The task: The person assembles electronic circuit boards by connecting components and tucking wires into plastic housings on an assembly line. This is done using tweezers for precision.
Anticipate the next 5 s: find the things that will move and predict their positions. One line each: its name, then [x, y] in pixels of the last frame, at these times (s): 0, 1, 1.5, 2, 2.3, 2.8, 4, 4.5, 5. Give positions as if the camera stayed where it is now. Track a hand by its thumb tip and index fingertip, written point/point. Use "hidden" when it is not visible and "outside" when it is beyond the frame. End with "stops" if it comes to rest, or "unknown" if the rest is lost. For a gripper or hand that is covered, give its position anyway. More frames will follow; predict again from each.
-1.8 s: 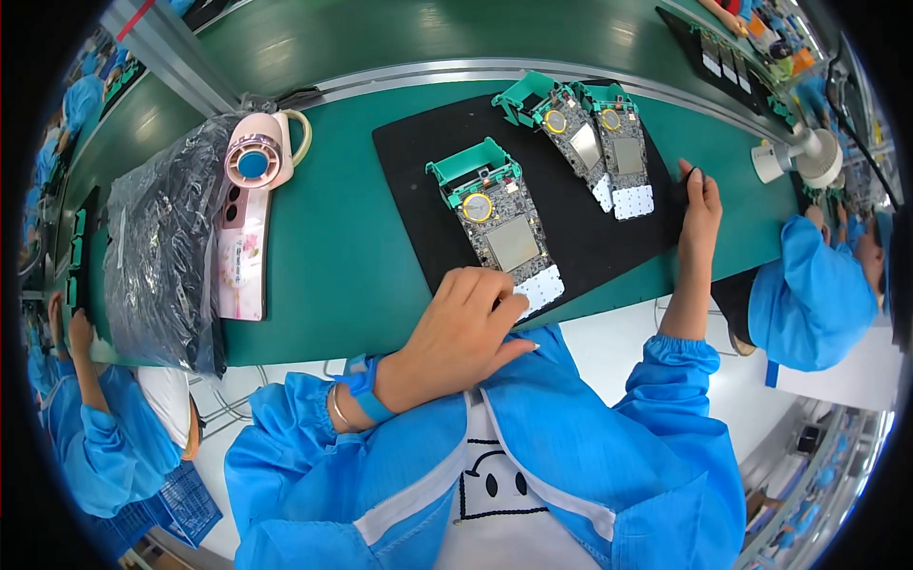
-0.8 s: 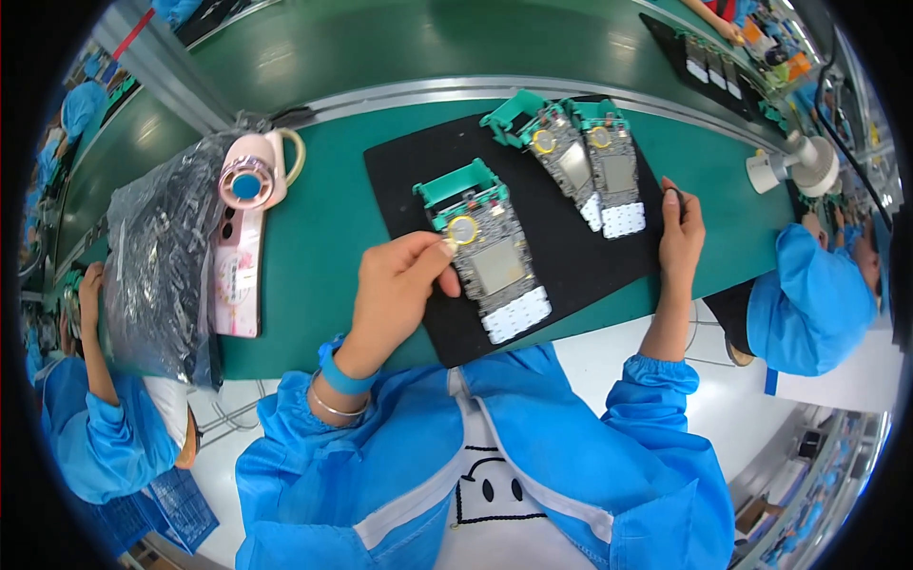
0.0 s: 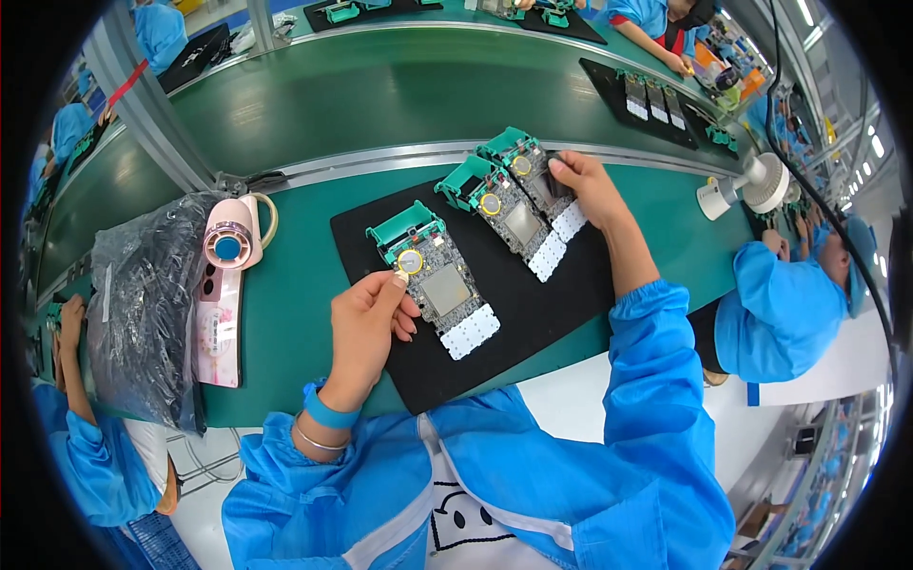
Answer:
black foam mat: [478, 278] [507, 224] [444, 120] [411, 85] [414, 63] stops
black foam mat: [639, 103] [639, 103] [639, 103] [639, 103] [639, 103] [639, 103] [553, 89] [510, 70] [505, 76]
circuit board with green housing: [437, 282] [339, 60] stops
circuit board with green housing: [539, 182] [420, 57] stops
left hand: [401, 275]/[414, 284] [418, 358]/[395, 315] [420, 273]/[411, 237] [423, 282]/[414, 249] [427, 282]/[419, 242] [445, 294]/[431, 243] [492, 300]/[467, 243] [601, 259]/[589, 214] [586, 260]/[572, 225]
right hand: [555, 160]/[548, 167] [545, 345]/[553, 333] [425, 176]/[443, 163] [375, 129]/[387, 116] [521, 129]/[519, 127] [624, 140]/[618, 146] [625, 114]/[632, 108] [556, 94]/[561, 94] [647, 105]/[644, 87]

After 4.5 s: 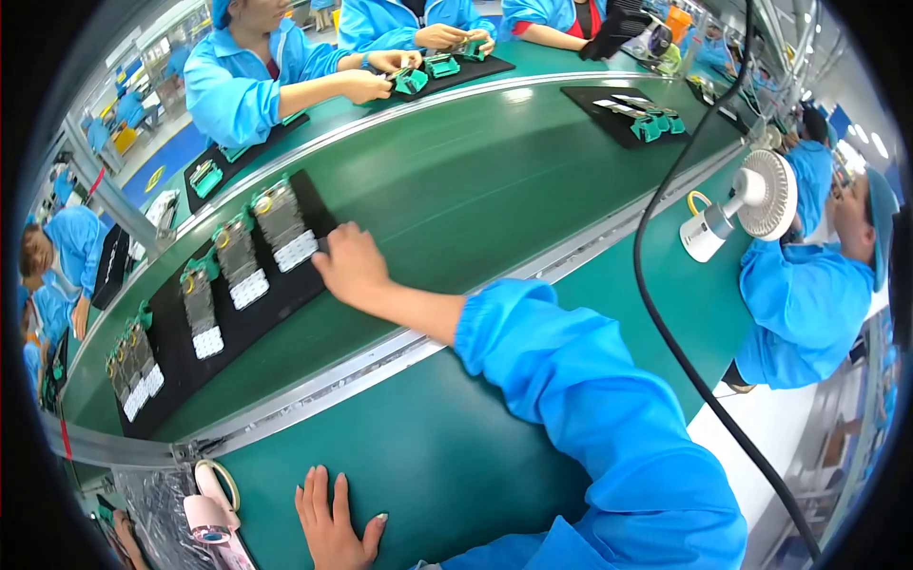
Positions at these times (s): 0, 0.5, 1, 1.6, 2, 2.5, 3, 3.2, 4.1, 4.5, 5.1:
black foam mat: [622, 114] [622, 114] [621, 119] [583, 153] [489, 311] [525, 334] [524, 345] [520, 344] [516, 236] [456, 231] [300, 280]
left hand: [377, 520]/[341, 479] [370, 512]/[342, 480] [379, 500]/[352, 470] [402, 495]/[370, 461] [404, 474]/[377, 441] [437, 485]/[413, 452] [462, 496]/[453, 467] [460, 506]/[449, 479] [458, 569]/[453, 548] outside/[468, 557] outside
right hand: [317, 258]/[334, 244] [492, 160]/[478, 134] [611, 148]/[626, 142] [579, 202]/[589, 203] [602, 394]/[599, 379] [660, 374]/[661, 357] [549, 445]/[602, 396] [552, 447]/[607, 394] [624, 281]/[628, 253] [586, 248]/[575, 220] [438, 321]/[438, 284]

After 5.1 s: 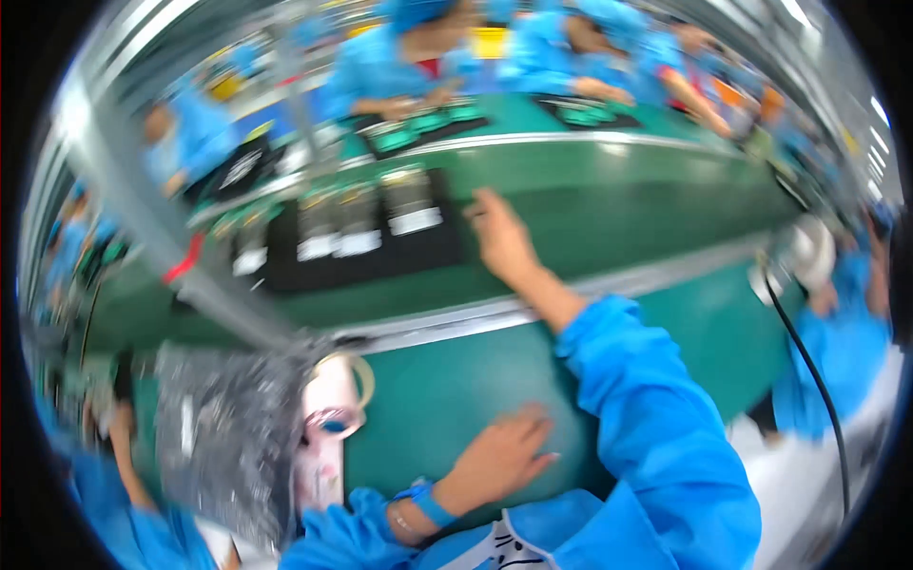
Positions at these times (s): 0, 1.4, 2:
left hand: [553, 459]/[549, 424] [557, 421]/[554, 422] [558, 411]/[547, 419]
right hand: [482, 219]/[480, 197] [623, 304]/[618, 289] [626, 292]/[621, 284]

